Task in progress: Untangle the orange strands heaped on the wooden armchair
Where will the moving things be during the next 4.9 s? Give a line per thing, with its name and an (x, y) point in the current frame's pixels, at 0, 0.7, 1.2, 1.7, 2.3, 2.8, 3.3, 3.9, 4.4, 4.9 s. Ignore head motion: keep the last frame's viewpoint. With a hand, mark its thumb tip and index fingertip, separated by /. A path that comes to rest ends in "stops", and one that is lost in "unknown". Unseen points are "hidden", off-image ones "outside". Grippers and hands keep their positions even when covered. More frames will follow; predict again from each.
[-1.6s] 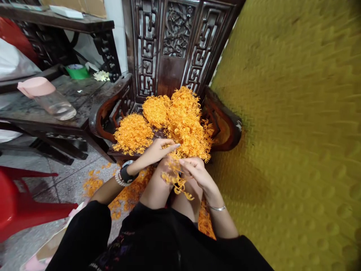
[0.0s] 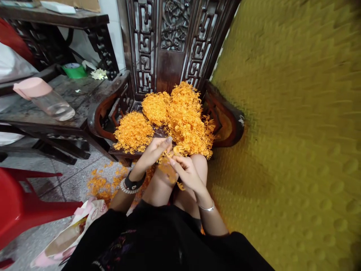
tangled orange branching strand: (170, 164) (166, 175) (174, 194) (184, 190) (165, 187) (166, 188) (164, 189) (169, 191) stops
short orange stem piece: hidden hidden hidden hidden hidden hidden hidden (176, 159) (177, 151) hidden
left hand: (174, 140)/(168, 153) (142, 113)/(144, 125) (127, 111)/(131, 121) (121, 112)/(126, 119) (146, 135)/(150, 137) (154, 140)/(148, 155) (148, 142)/(148, 159) (136, 132)/(145, 149) (123, 129)/(132, 139) (138, 125)/(130, 120)
right hand: (169, 160)/(172, 170) (170, 169)/(170, 184) (174, 181)/(172, 193) (182, 168)/(180, 168) (150, 141)/(149, 142) (154, 150)/(157, 155) (155, 152)/(160, 159) (179, 136)/(177, 152) (186, 133)/(182, 147) (213, 187)/(215, 199)

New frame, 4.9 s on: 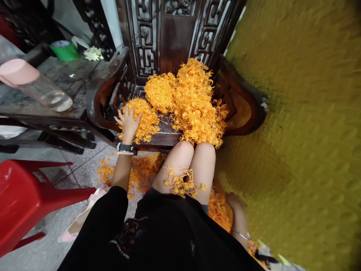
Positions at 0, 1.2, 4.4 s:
tangled orange branching strand: (183, 183) (194, 168) (199, 169)
left hand: (142, 114)/(134, 109) (181, 152)/(179, 158) unknown
right hand: (225, 178)/(227, 189) (215, 148)/(211, 157) (230, 152)/(219, 165)

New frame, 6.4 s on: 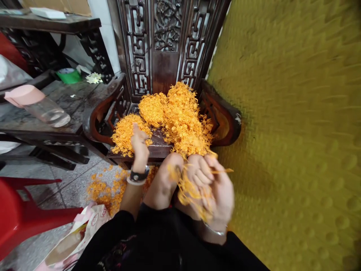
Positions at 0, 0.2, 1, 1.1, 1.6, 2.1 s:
tangled orange branching strand: (193, 184) (207, 161) (190, 154) (194, 160) (189, 162) (172, 130)
left hand: (134, 126)/(138, 139) (127, 122)/(125, 131) (174, 152)/(179, 135) (186, 166)/(191, 154) (188, 168)/(190, 171) (167, 150)/(178, 153)
right hand: (210, 156)/(211, 166) (248, 159)/(244, 165) (207, 142)/(211, 145) (208, 144)/(214, 148) (201, 134)/(206, 141) (186, 98)/(185, 103)

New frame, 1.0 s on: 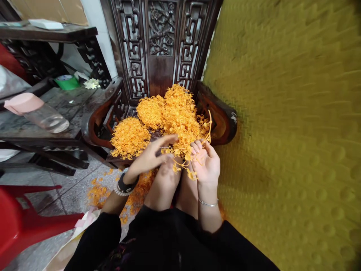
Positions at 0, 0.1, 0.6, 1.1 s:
tangled orange branching strand: (187, 154) (191, 160) (187, 163) (169, 132)
left hand: (172, 153)/(176, 136) (184, 166)/(188, 154) (186, 168)/(189, 171) (165, 152)/(176, 154)
right hand: (204, 142)/(207, 145) (205, 144)/(210, 148) (197, 135)/(203, 141) (182, 101)/(181, 105)

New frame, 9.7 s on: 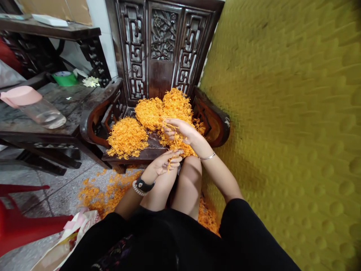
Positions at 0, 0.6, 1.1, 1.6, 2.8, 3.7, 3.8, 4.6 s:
tangled orange branching strand: (171, 139) (168, 137) (196, 95) (184, 121) (167, 182) hidden hidden hidden
left hand: (181, 151)/(182, 154) (162, 148)/(165, 165) (139, 148)/(145, 156) (133, 126)/(129, 120) (153, 162)/(153, 163) (142, 131)/(137, 129) (158, 136)/(156, 138) (177, 153)/(176, 162)
right hand: (165, 121)/(169, 124) (166, 119)/(170, 116) (198, 88)/(201, 89) (190, 114)/(188, 114) (183, 173)/(181, 177) unknown

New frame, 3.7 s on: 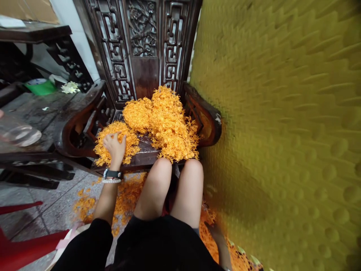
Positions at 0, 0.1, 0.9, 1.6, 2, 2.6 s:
small orange sprig: hidden hidden (162, 156) (151, 167) (129, 146) hidden
left hand: (129, 137)/(124, 135) (145, 141)/(144, 143) (165, 159)/(165, 168) (154, 169)/(165, 172) (126, 140)/(132, 144) (148, 144)/(141, 139)

